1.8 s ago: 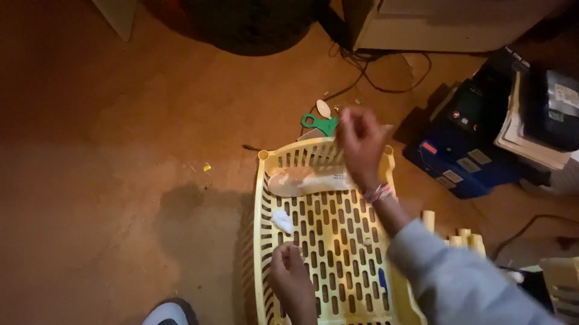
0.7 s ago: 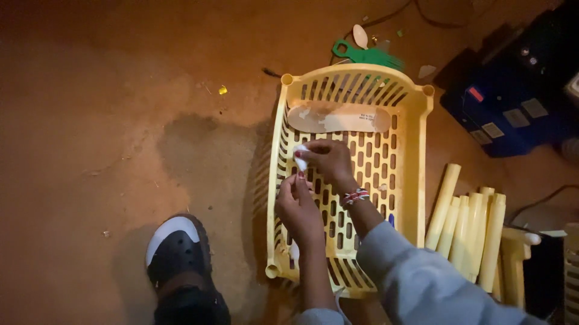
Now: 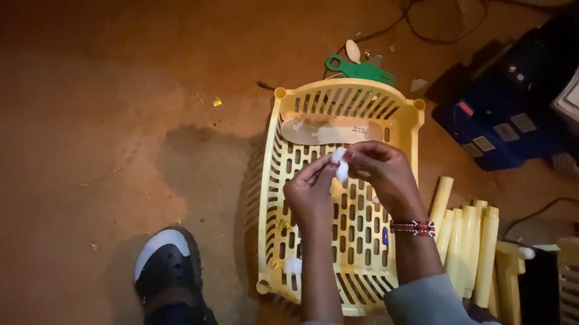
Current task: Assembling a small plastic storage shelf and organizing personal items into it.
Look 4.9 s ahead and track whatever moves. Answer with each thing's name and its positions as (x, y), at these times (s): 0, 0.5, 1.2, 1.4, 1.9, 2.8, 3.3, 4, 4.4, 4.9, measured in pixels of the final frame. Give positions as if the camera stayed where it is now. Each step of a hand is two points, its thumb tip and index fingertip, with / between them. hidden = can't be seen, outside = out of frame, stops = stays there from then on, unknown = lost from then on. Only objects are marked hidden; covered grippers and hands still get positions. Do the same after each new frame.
tan shoe insole: (332, 132) (332, 132) (332, 130) (334, 124) (343, 116) (349, 110) (381, 27) (358, 51) (360, 58) (355, 60)
white cotton wad: (340, 164) (339, 164) (332, 170) (329, 170) (328, 160) (349, 141) (390, 66) (376, 57) (380, 73) (375, 76)
left hand: (333, 166)/(329, 153) (331, 166)/(327, 154) (324, 172)/(321, 163) (321, 171)/(319, 161) (320, 161)/(317, 154) (344, 149)/(348, 149) (346, 158)/(347, 145) (333, 168)/(332, 166) (334, 169)/(332, 167) (329, 176)/(327, 177)
right hand: (350, 156)/(347, 152) (342, 171)/(352, 140) (360, 146)/(362, 130) (364, 142)/(365, 129) (367, 157)/(360, 157) (356, 150)/(353, 138) (395, 69)/(387, 59) (386, 56)/(383, 54) (382, 77)/(388, 79) (375, 83)/(395, 87)

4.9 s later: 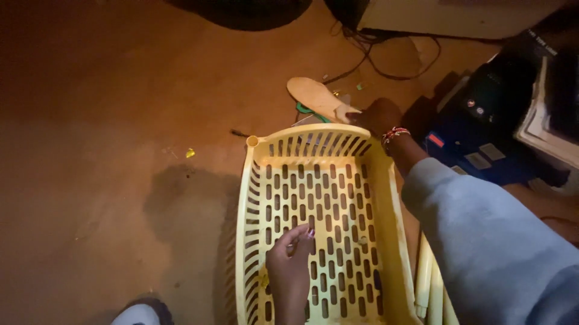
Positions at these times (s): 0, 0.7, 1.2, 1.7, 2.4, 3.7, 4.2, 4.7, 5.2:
tan shoe insole: (323, 101) (336, 126) stops
white cotton wad: (345, 113) (354, 136) stops
black and gold foil wrapper: (298, 315) (298, 315) (298, 315) (298, 315) (299, 308) (345, 287) (371, 294) (374, 303) (369, 309)
left hand: (310, 230)/(309, 228) (291, 248)/(289, 234) (305, 300)/(297, 291) (275, 321)/(276, 321) (296, 316)/(296, 309) (358, 292)/(359, 289) (371, 300)/(375, 287) (295, 310)/(287, 294) (281, 292)/(277, 296)
right hand: (345, 121)/(365, 122) (327, 175)/(334, 172) (313, 285)/(326, 281) (308, 315)/(321, 314) (333, 309)/(325, 300) (360, 285)/(350, 281) (378, 276)/(366, 272) (392, 280)/(378, 280) (380, 284)/(371, 276)

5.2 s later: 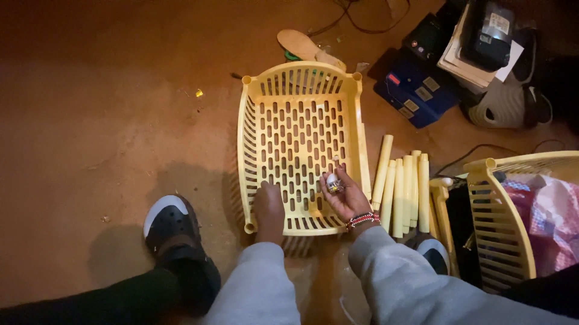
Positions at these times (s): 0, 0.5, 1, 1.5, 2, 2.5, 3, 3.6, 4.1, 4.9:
small white cotton ball: (332, 180) (328, 184) (336, 178) (344, 171) (347, 177) (356, 181) (341, 181) (342, 169) (343, 159) hidden
black and gold foil wrapper: (335, 188) (333, 192) (341, 186) (351, 178) (360, 179) (368, 184) (355, 186) (356, 187) (351, 168) hidden
small yellow wrapper: hidden hidden hidden hidden hidden hidden hidden (354, 187) (348, 169) hidden
left hand: (272, 185)/(270, 191) (308, 173)/(308, 180) (335, 173)/(334, 175) (334, 191)/(334, 175) (342, 186)/(346, 179) (343, 188)/(341, 183) (347, 161)/(341, 165) (348, 175)/(342, 170) (298, 155)/(298, 149) (307, 150)/(309, 147)
right hand: (343, 169)/(337, 165) (336, 173)/(330, 174) (343, 164)/(334, 164) (349, 158)/(344, 161) (351, 166)/(346, 165) (359, 170)/(354, 169) (352, 166)/(342, 168) (356, 157)/(340, 159) (352, 144)/(344, 148) (339, 51)/(338, 58)

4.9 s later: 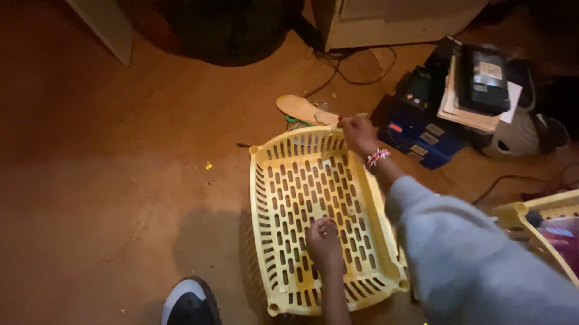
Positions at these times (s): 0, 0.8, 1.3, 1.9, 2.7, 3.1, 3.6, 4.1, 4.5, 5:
yellow plastic shelf tray: (318, 221) (318, 221) (318, 221) (318, 221) (313, 223) (314, 232) (293, 215) (332, 194) (348, 203) (322, 220)
left hand: (328, 224)/(329, 219) (332, 210)/(334, 212) (332, 214)/(331, 216) (332, 215)/(333, 218) (262, 230)/(229, 226) (260, 252)/(249, 246) (309, 269)/(297, 285) (368, 272)/(352, 260) (268, 278)/(249, 286) (233, 301)/(233, 294)
right hand: (343, 120)/(342, 125) (324, 122)/(324, 121) (320, 123)/(324, 114) (323, 105)/(327, 97) (375, 204)/(380, 202) (377, 206)/(383, 192) (404, 234)/(442, 207) (410, 255)/(398, 248) (417, 260)/(414, 248) (396, 272)/(389, 265)

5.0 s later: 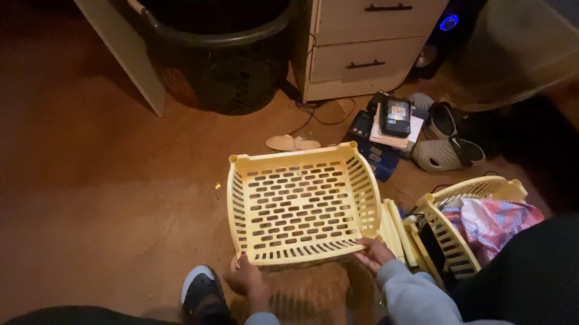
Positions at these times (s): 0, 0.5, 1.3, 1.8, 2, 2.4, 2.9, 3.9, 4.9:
yellow plastic shelf tray: (303, 204) (303, 224) (291, 220) (300, 231) (295, 237) (299, 231) (299, 227) (299, 226) (296, 236)
yellow plastic tube: hidden hidden hidden hidden hidden hidden hidden (387, 225) (384, 193)
left hand: (244, 253)/(244, 252) (246, 272)/(246, 268) (231, 270)/(231, 263) (244, 278)/(244, 270) (242, 285)/(240, 285) (251, 279)/(240, 277) (259, 268)/(232, 280) (290, 256)/(273, 250) (338, 265)/(327, 252)
right hand: (359, 239)/(355, 237) (355, 248)/(351, 246) (346, 253)/(343, 249) (353, 258)/(349, 258) (351, 259)/(346, 259) (351, 258)/(347, 259) (379, 243)/(378, 254) (378, 253)/(392, 254) (405, 193)/(405, 181)

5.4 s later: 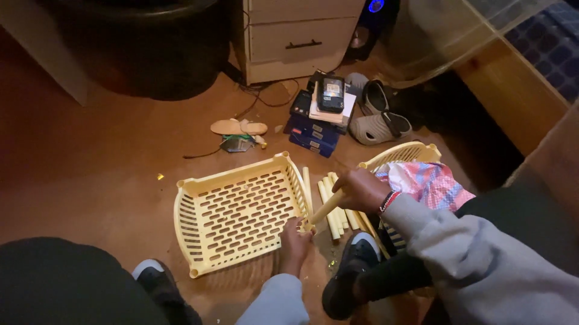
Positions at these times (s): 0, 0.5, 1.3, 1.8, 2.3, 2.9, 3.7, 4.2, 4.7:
yellow plastic tube: (329, 205) (339, 213) (337, 220) (329, 226) (329, 223) (336, 227) (326, 218) stops
left hand: (312, 233)/(302, 218) (321, 229)/(317, 218) (318, 239)/(312, 226) (314, 236)/(317, 235) (316, 225)/(317, 223) (320, 228)/(321, 226) (286, 236)/(284, 235) (279, 236)/(275, 234) (288, 236)/(292, 236)
right hand: (339, 203)/(337, 192) (353, 216)/(347, 202) (342, 232)/(344, 222) (336, 235)/(341, 229) (325, 226)/(334, 221) (328, 230)/(337, 228) (321, 219)/(326, 221) (320, 220)/(324, 221) (323, 213)/(326, 214)

